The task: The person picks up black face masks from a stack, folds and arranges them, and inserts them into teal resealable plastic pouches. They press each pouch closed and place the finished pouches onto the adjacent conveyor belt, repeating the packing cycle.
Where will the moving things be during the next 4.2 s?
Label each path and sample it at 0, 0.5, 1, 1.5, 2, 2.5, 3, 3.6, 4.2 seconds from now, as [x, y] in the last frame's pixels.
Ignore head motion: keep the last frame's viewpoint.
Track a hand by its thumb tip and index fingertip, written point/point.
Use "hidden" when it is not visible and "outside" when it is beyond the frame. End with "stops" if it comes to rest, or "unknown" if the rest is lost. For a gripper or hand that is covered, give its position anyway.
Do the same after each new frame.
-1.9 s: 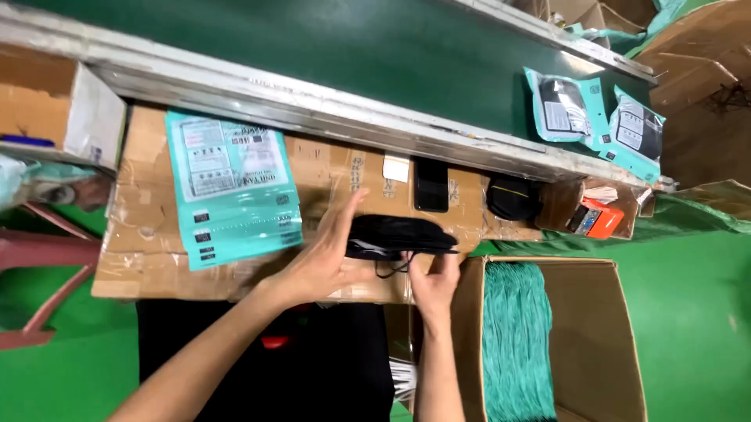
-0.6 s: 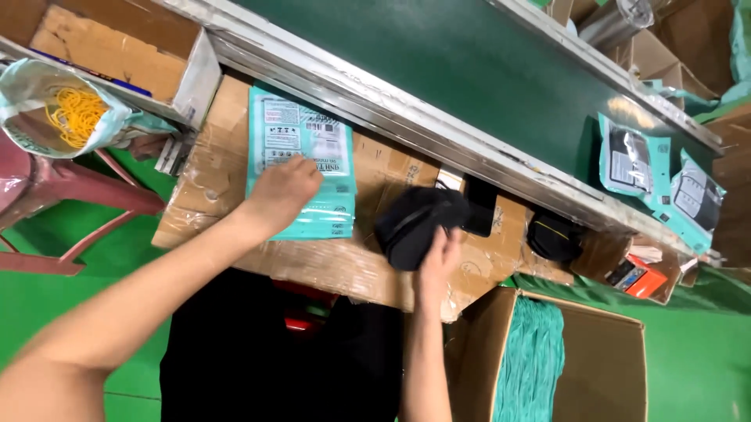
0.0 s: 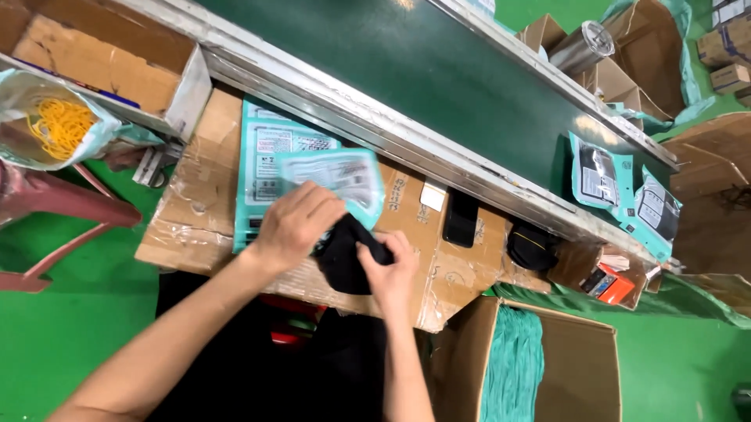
stack of black face masks: [350, 256] [384, 261] [416, 217] [419, 271] [422, 295] [418, 293] [555, 182] [613, 163] [613, 163]
teal resealable pouch: [332, 188] [368, 200] [391, 213] [413, 270] [427, 288] [428, 279] [554, 185] [615, 164] [615, 164]
stack of black face masks: hidden hidden hidden hidden [379, 53] [379, 53] [379, 53] [358, 26] [453, 263]
left hand: [339, 214]/[339, 207] [364, 251]/[362, 228] [388, 275]/[390, 257] [405, 272]/[415, 257] [377, 249]/[372, 244] [391, 265]/[390, 254] [293, 41]/[308, 27] [363, 51]/[365, 28] [418, 263]/[450, 240]
right hand: [361, 243]/[372, 241] [391, 249]/[408, 229] [401, 258]/[396, 251] [413, 278]/[423, 266] [461, 269]/[462, 269] [420, 269]/[421, 265] [521, 217]/[507, 207] [424, 256]/[419, 247] [435, 267]/[463, 239]

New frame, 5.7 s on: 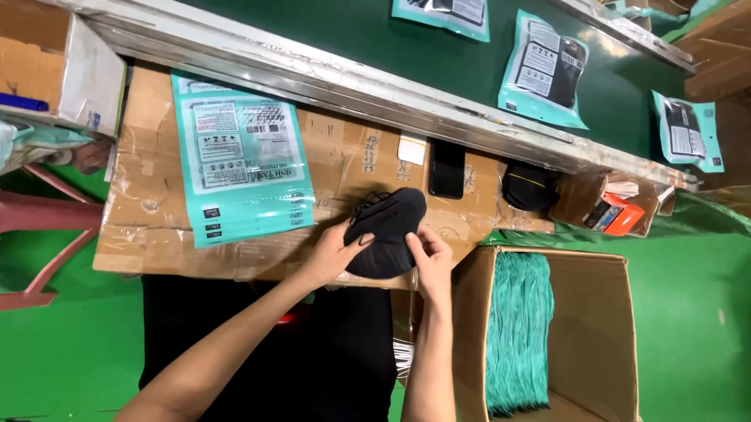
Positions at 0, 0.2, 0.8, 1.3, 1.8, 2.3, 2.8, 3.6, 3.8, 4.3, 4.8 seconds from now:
stack of black face masks: [383, 232] [377, 223] [397, 233] [387, 225] [394, 210] [303, 218] [332, 226] [351, 193] [354, 235] [344, 265] [339, 275]
single black face mask: [394, 238] [461, 221] hidden hidden hidden hidden hidden hidden hidden hidden hidden
teal resealable pouch: [244, 155] [244, 155] [244, 155] [244, 155] [244, 155] [241, 145] [305, 150] [350, 181] [372, 235] [361, 252] [356, 264]
left hand: [373, 234]/[374, 218] [360, 228]/[358, 234] [377, 252]/[377, 190] [369, 243]/[362, 186] [257, 203]/[265, 187] [256, 186]/[262, 176] [258, 197]/[244, 171] [363, 315]/[372, 308] [354, 255]/[367, 205] [322, 234]/[324, 219] [334, 241]/[333, 233]
right hand: [412, 236]/[415, 221] [481, 231]/[480, 233] [384, 255]/[438, 207] [391, 247]/[410, 215] [418, 220]/[425, 210] [314, 201]/[321, 203] [341, 210]/[353, 185] [376, 239]/[387, 224] [389, 255]/[406, 248] [423, 248]/[429, 237] [407, 251]/[407, 251]

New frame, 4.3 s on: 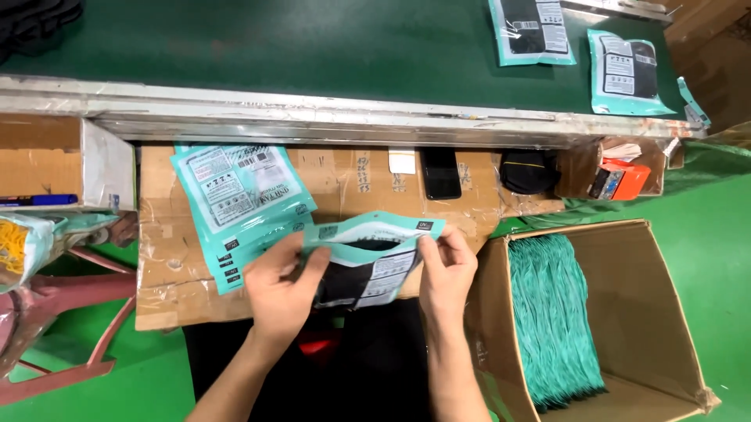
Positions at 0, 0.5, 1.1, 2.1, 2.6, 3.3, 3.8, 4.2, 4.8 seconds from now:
stack of black face masks: [358, 275] [356, 286] [361, 285] [594, 83] stops
teal resealable pouch: [368, 258] [368, 271] [360, 267] [587, 83] stops
stack of black face masks: [35, 23] [35, 23] [35, 23] [35, 23] [35, 23] outside [435, 230] [379, 219] [378, 235]
left hand: [322, 246]/[320, 233] [334, 250]/[331, 243] [350, 263]/[348, 256] [199, 172]/[161, 131] [138, 23]/[142, 15] [235, 47]/[238, 18] [370, 242]/[389, 216] [366, 241]/[354, 190] [382, 274]/[350, 201]
right hand: [422, 238]/[424, 227] [407, 246]/[408, 246] [368, 259]/[370, 254] [329, 202]/[332, 185] [341, 211]/[331, 196] [344, 218]/[332, 208] [413, 244]/[459, 191] [387, 251]/[436, 188] [372, 259]/[419, 198]

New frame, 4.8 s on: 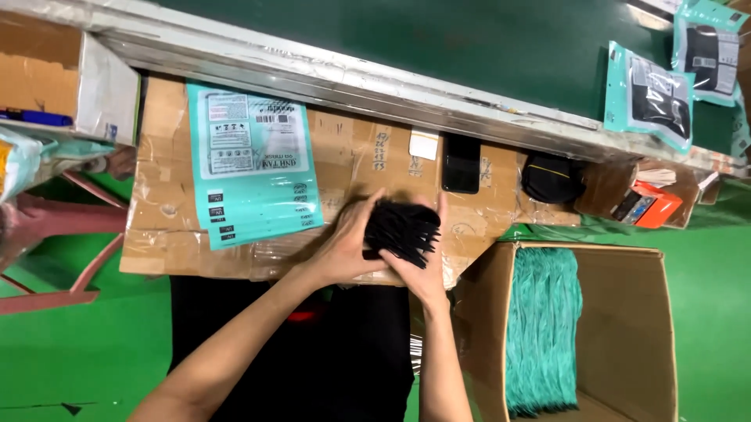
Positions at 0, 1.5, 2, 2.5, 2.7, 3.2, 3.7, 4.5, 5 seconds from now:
stack of black face masks: [401, 232] [314, 216] [361, 224] [351, 199] [370, 180] [361, 263] [358, 282] [339, 296] [334, 290]
teal resealable pouch: [255, 145] [257, 146] [350, 155] [311, 153] [356, 179] [393, 270] [382, 276] [368, 295] [361, 288]
left hand: [391, 267]/[373, 186] [283, 197]/[288, 185] [317, 217]/[299, 196] [320, 217]/[318, 206] [356, 244]/[359, 231] [375, 277]/[384, 257] [337, 250]/[339, 241] [340, 273]/[341, 270] [326, 259]/[325, 246]
right hand: [383, 250]/[446, 196] [338, 200]/[336, 189] [381, 212]/[388, 201] [359, 238]/[360, 247] [373, 232]/[367, 230] [375, 276]/[387, 262] [433, 254]/[436, 244] [373, 275]/[379, 274] [359, 301]/[362, 263]

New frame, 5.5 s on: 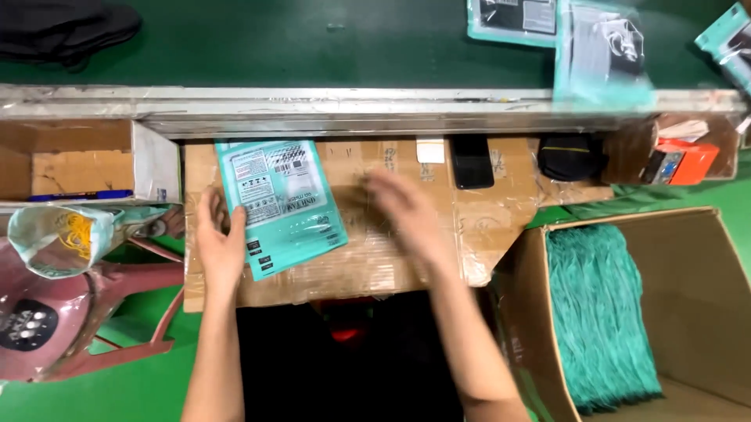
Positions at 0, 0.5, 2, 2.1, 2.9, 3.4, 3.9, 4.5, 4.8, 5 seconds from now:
stack of black face masks: [70, 30] [70, 30] [70, 30] [70, 30] [262, 25] [441, 181] [416, 216] [420, 229] [422, 208] [430, 206]
left hand: [240, 209]/[210, 187] [244, 216]/[227, 192] [237, 215]/[214, 195] [230, 218]/[205, 197] [265, 72]/[257, 27] [400, 177]/[407, 161] [412, 256]/[378, 183] [406, 249]/[393, 196] [408, 230]/[389, 179] [408, 231]/[383, 185]
right hand: [379, 191]/[375, 172] [319, 222]/[334, 182] [325, 187]/[331, 160] [347, 177]/[344, 154] [413, 201]/[403, 195] [438, 200]/[483, 147] [412, 231]/[446, 177] [397, 244]/[444, 186] [418, 228]/[440, 190] [439, 216]/[445, 194]

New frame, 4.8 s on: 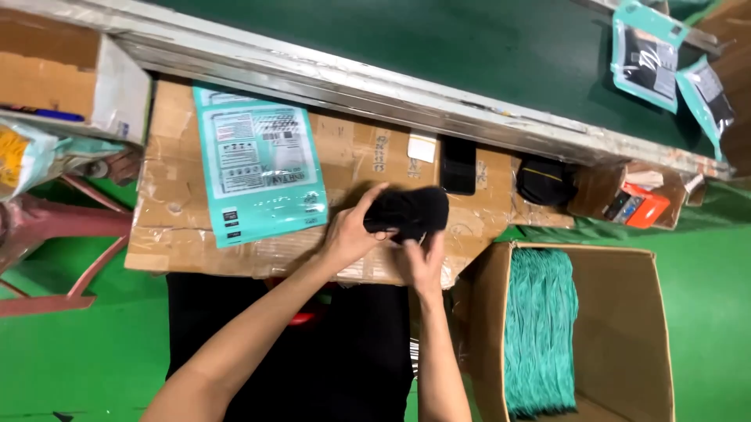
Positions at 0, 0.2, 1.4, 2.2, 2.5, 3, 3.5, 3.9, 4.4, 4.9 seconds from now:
stack of black face masks: [407, 212] [414, 213] [341, 213] [351, 157] [355, 242] [347, 282] [336, 279] [337, 269] [581, 112] [631, 99]
teal resealable pouch: [262, 162] [262, 162] [308, 145] [338, 155] [374, 235] [359, 271] [351, 262] [347, 249] [576, 115] [616, 104]
left hand: [393, 235]/[384, 178] [393, 237]/[378, 183] [331, 237]/[328, 231] [363, 257]/[362, 240] [366, 252]/[369, 204] [317, 232]/[315, 222] [332, 243]/[334, 234] [340, 240]/[338, 227] outside [292, 20]/[306, 3]
right hand: [404, 235]/[434, 201] [426, 226]/[436, 204] [354, 208]/[363, 199] [372, 219]/[371, 209] [380, 246]/[393, 227] [422, 228]/[424, 219] [375, 244]/[376, 237] [356, 241]/[361, 225] [505, 201]/[500, 167] [429, 231]/[426, 219]

